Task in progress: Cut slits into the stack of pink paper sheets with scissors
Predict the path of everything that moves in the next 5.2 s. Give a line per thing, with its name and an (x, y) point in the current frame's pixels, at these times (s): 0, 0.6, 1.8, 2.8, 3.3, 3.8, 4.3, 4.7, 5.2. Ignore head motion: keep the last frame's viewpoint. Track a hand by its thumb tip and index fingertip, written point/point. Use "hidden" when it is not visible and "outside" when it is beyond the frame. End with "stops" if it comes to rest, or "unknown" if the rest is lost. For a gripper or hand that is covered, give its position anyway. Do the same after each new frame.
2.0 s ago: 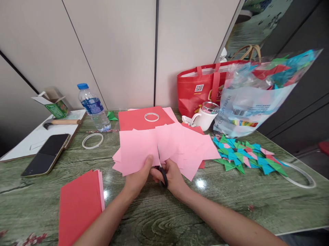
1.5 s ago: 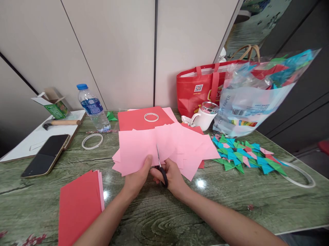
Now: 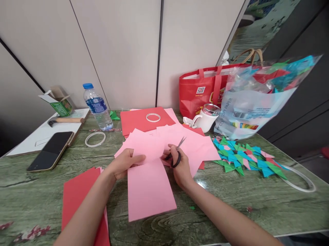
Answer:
black-handled scissors: (175, 152) (178, 152) (159, 169) (160, 167) stops
pink paper sheet: (149, 171) (152, 158) hidden (147, 139) (146, 138) (146, 138) (146, 138) (148, 140) (148, 140)
left hand: (148, 157)/(146, 161) (155, 168)/(153, 160) unknown
right hand: (171, 147)/(168, 147) (168, 150)/(169, 147) (151, 175)/(148, 166) (151, 172)/(150, 164) (152, 172)/(151, 166) (151, 170)/(151, 166) (151, 171)/(152, 166) stops

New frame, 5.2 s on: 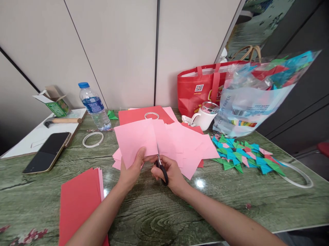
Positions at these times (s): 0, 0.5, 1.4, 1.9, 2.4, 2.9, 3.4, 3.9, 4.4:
black-handled scissors: (160, 166) (161, 165) (162, 163) (162, 163) (162, 164) (163, 163) (168, 156) (173, 152) (183, 150)
pink paper sheet: (147, 139) (148, 140) (149, 141) (149, 141) (149, 141) (149, 141) (141, 141) (152, 141) (166, 137)
left hand: (144, 149)/(142, 148) (145, 150)/(141, 146) (146, 150)/(145, 146) (146, 150)/(145, 147) (146, 150)/(145, 147) (147, 150)/(144, 147) (145, 149)/(142, 145) (156, 155)/(152, 160) (143, 157)/(129, 140)
right hand: (151, 169)/(152, 164) (151, 170)/(152, 162) (151, 169)/(155, 163) (151, 168)/(155, 164) (152, 166)/(155, 164) (153, 165)/(154, 163) (159, 155)/(160, 156) (163, 152)/(167, 147) (178, 144)/(181, 143)

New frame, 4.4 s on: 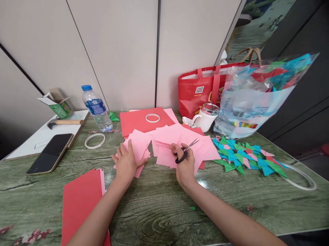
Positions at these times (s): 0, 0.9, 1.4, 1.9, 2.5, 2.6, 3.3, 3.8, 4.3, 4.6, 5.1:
black-handled scissors: (185, 151) (170, 155) (176, 152) (177, 151) (175, 151) (176, 150) (153, 178) (155, 175) stops
pink paper sheet: (167, 138) (175, 136) stops
pink paper sheet: (138, 144) (147, 143) (156, 147) (151, 141) (145, 139) (144, 141) (130, 137) (129, 140) (139, 144) (142, 146) (142, 146)
left hand: (144, 158)/(130, 141) (153, 155)/(127, 134) (151, 154)/(132, 135) (148, 153)/(147, 149) (147, 149)/(148, 141) (150, 151)/(148, 140) (138, 144)/(136, 137) (137, 145)/(133, 140) (144, 149)/(143, 148) (146, 151)/(140, 150) (145, 151)/(140, 149)
right hand: (179, 146)/(182, 145) (161, 156)/(164, 149) (167, 152)/(170, 148) (175, 145)/(173, 147) (166, 153)/(169, 147) (167, 152)/(170, 145) (146, 189)/(142, 177) (145, 187)/(144, 175) (146, 187)/(146, 176) (147, 185)/(147, 175) (148, 188)/(148, 174)

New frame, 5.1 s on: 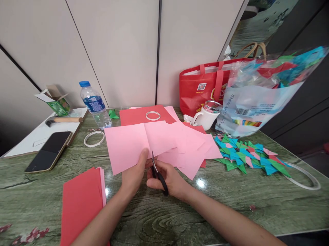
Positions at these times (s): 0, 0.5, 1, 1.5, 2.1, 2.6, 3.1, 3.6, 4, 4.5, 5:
right hand: (148, 188)/(148, 173) (148, 184)/(147, 172) (148, 181)/(148, 174) (147, 179)/(147, 173) (147, 177)/(148, 174) (147, 180)/(152, 169) (148, 180)/(148, 169) (148, 177)/(148, 170) (149, 176)/(148, 169) (148, 175)/(149, 171) (148, 177)/(156, 168)

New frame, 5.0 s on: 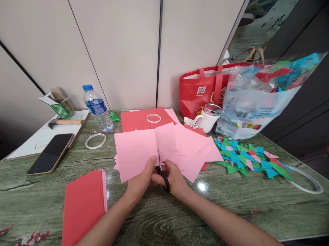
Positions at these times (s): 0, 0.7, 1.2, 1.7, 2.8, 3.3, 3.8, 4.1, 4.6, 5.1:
black-handled scissors: (161, 172) (162, 171) (162, 171) (156, 180) (181, 153) (166, 166) (158, 174) (160, 172) stops
pink paper sheet: (147, 150) (149, 150) (149, 150) (118, 143) (149, 152) (140, 141) (141, 144) stops
left hand: (153, 157)/(149, 154) (152, 157)/(151, 158) (153, 157)/(150, 156) (133, 146)/(134, 145) unknown
right hand: (149, 179)/(157, 171) (151, 177)/(158, 171) (151, 176)/(155, 169) (147, 190)/(146, 175) (172, 150)/(173, 148) (154, 172)/(156, 163) (150, 182)/(148, 173) (152, 180)/(150, 171) (152, 184)/(150, 169) (152, 183)/(149, 167)

